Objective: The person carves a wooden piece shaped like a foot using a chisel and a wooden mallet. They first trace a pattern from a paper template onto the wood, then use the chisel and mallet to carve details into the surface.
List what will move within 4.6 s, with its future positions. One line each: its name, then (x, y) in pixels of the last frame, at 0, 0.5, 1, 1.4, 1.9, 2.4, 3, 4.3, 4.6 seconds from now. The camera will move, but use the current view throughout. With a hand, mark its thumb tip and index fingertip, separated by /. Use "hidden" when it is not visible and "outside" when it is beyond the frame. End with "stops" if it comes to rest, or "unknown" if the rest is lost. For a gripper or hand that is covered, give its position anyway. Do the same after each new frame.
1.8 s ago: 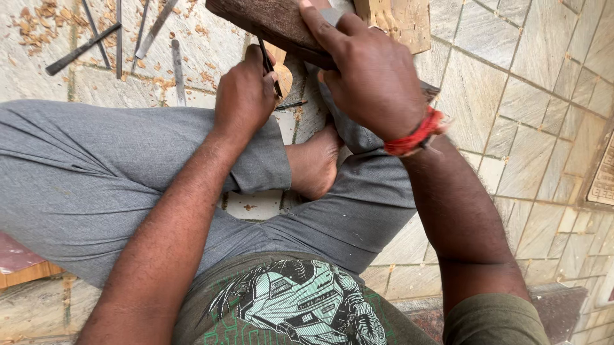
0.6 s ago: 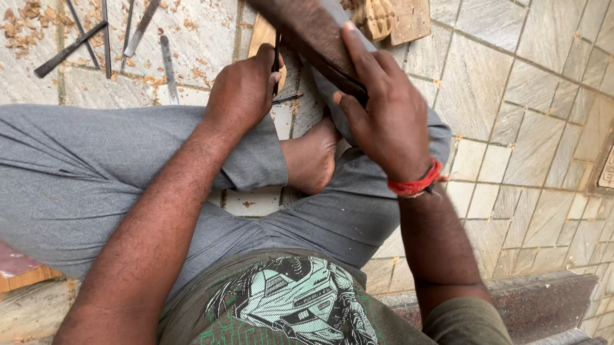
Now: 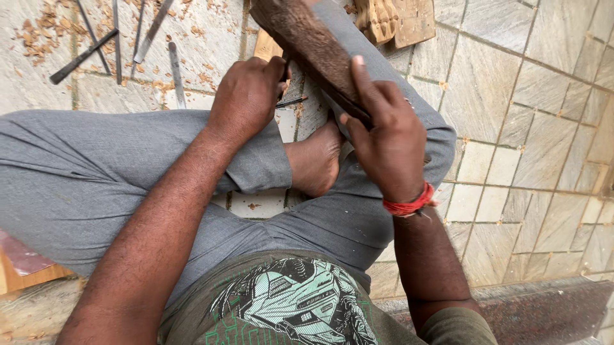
dark wooden mallet: (326, 65) (487, 136) (490, 156) (496, 153) (495, 140) (479, 125) (412, 101) outside outside
thin dark metal chisel: (286, 73) (267, 71) (281, 87) (264, 76) (242, 62) (216, 47) (243, 35) stops
carved wooden foot piece: (269, 52) (269, 52) (276, 92) (288, 75) (292, 72) (281, 74) stops
left hand: (285, 85)/(277, 70) (248, 59)/(254, 51) (268, 70)/(283, 66) (275, 97)/(255, 68) (278, 95)/(250, 75) (232, 40)/(233, 50) (256, 51)/(244, 35) (257, 53)/(246, 46) (256, 49)/(244, 43)
right hand: (342, 115)/(363, 54) (466, 162)/(477, 135) (472, 173)/(495, 148) (477, 168)/(495, 144) (473, 158)/(493, 134) (451, 150)/(481, 122) (402, 138)/(421, 94) (324, 0)/outside (335, 24)/outside

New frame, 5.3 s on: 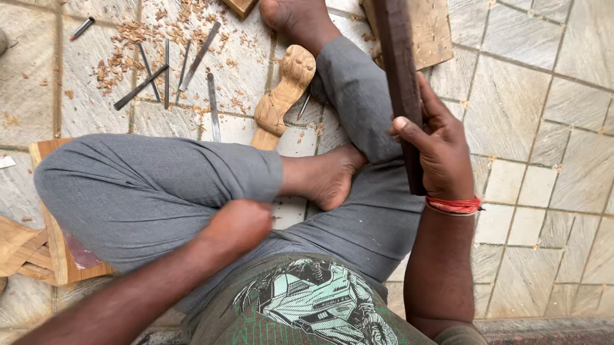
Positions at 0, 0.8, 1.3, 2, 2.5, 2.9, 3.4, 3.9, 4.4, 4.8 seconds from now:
dark wooden mallet: (404, 86) (402, 59) (342, 29) (293, 7) outside (294, 6) (306, 1) (311, 3) (294, 12) (320, 4)
thin dark metal chisel: (240, 53) (229, 60) (254, 57) (256, 56) (264, 57) (267, 59) (269, 58) stops
left hand: (264, 220)/(260, 221) (256, 64)/(254, 70) (269, 72)/(256, 56) (272, 72)/(259, 63) (277, 76)/(260, 66) (280, 78)/(261, 69) (280, 78)/(265, 68) (280, 80)/(266, 71) (281, 80)/(268, 71) (282, 84)/(272, 74)
right hand: (396, 122)/(417, 75) (390, 101)/(414, 48) (325, 55)/outside (304, 31)/outside (275, 5)/outside (295, 25)/outside (319, 28)/outside (321, 31)/outside (321, 35)/outside (324, 40)/outside

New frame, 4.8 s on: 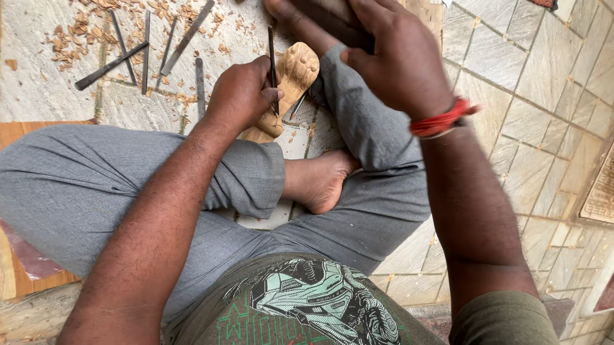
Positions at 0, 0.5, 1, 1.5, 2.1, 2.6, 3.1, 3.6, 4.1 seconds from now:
dark wooden mallet: (347, 27) (332, 40) (334, 46) (365, 49) (359, 64) (368, 77) (359, 95) (351, 107) (411, 124)
thin dark metal chisel: (273, 70) (277, 73) (281, 76) (285, 77) (286, 80) (290, 86) (294, 91) (294, 97) (264, 76)
left hand: (282, 95)/(272, 83) (287, 97)/(273, 86) (288, 98)/(275, 86) (286, 102)/(277, 85) (287, 106)/(278, 89) (286, 111)/(280, 92) (285, 117)/(283, 97) (283, 115)/(286, 103) (266, 86)/(264, 81)
right hand: (345, 63)/(340, 5) (351, 77)/(347, 15) (355, 81)/(355, 18) (356, 90)/(368, 21) (359, 106)/(372, 53) (358, 125)/(382, 67) (352, 152)/(381, 101) (351, 161)/(380, 116) (395, 155)/(414, 123)

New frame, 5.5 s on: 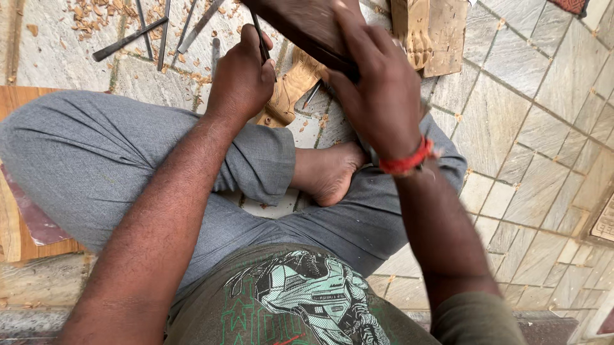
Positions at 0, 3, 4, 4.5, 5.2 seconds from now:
dark wooden mallet: (324, 36) (340, 24) (350, 25) (351, 35) (374, 35)
thin dark metal chisel: (262, 43) (277, 50) (280, 49) (286, 53) (290, 55)
left hand: (266, 62)/(260, 44) (278, 68)/(273, 51) (283, 73)/(277, 55) (288, 77)/(282, 58) (290, 79)/(282, 63)
right hand: (325, 77)/(342, 8) (345, 30)/(359, 11) (358, 54)/(362, 13) (365, 58)/(366, 24) (364, 68)/(375, 8)

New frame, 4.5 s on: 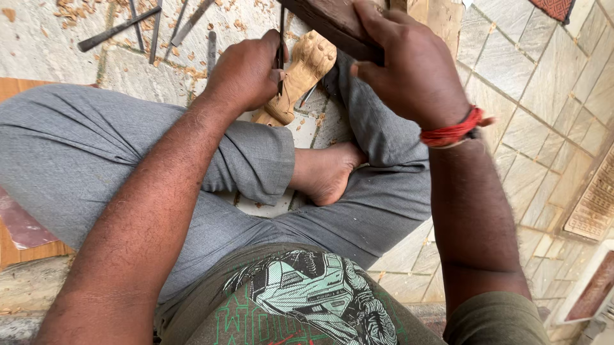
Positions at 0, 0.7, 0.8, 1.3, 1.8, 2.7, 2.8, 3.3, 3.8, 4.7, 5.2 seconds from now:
dark wooden mallet: (350, 31) (373, 32) (380, 28) (378, 37) (362, 46) (372, 68) (357, 70) (392, 72) (353, 64) (290, 21) (294, 18)
thin dark metal chisel: (281, 48) (284, 50) (283, 51) (285, 54) (288, 58) (296, 64) (296, 66) (229, 46) (230, 43) (240, 43) (255, 44)
left hand: (282, 73)/(276, 53) (284, 75)/(276, 58) (285, 77)/(277, 60) (274, 70)/(279, 58) (282, 79)/(277, 64) (282, 86)/(281, 68) (282, 87)/(282, 68) (237, 63)/(232, 49) (242, 63)/(232, 47) (245, 62)/(237, 47) (258, 62)/(250, 46)
right hand: (364, 54)/(366, 20) (362, 64)/(375, 4) (363, 60)/(378, 3) (368, 76)/(386, 14) (365, 90)/(379, 26) (364, 127)/(394, 70) (360, 131)/(387, 79) (374, 133)/(415, 84) (341, 120)/(377, 64) (308, 51)/outside (316, 31)/(308, 12)

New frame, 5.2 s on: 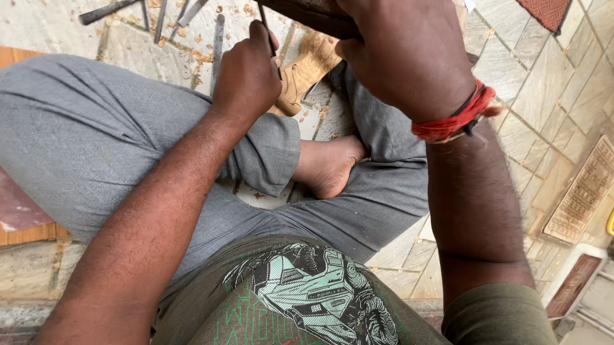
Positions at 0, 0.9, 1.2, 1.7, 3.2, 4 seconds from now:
dark wooden mallet: (321, 17) (352, 30) (368, 35) (365, 43) (392, 85) (390, 99)
thin dark metal chisel: (270, 40) (281, 45) (283, 46) (288, 48) (290, 72) (284, 48)
left hand: (272, 59)/(264, 42) (281, 64)/(275, 49) (276, 64)/(274, 45) (278, 64)/(280, 52) (272, 78)/(283, 73) (281, 70)/(276, 52)
right hand: (343, 32)/(337, 12) (362, 55)/(370, 26) (372, 63)/(381, 38) (371, 65)/(381, 26) (373, 144)/(414, 96) (373, 132)/(392, 95)

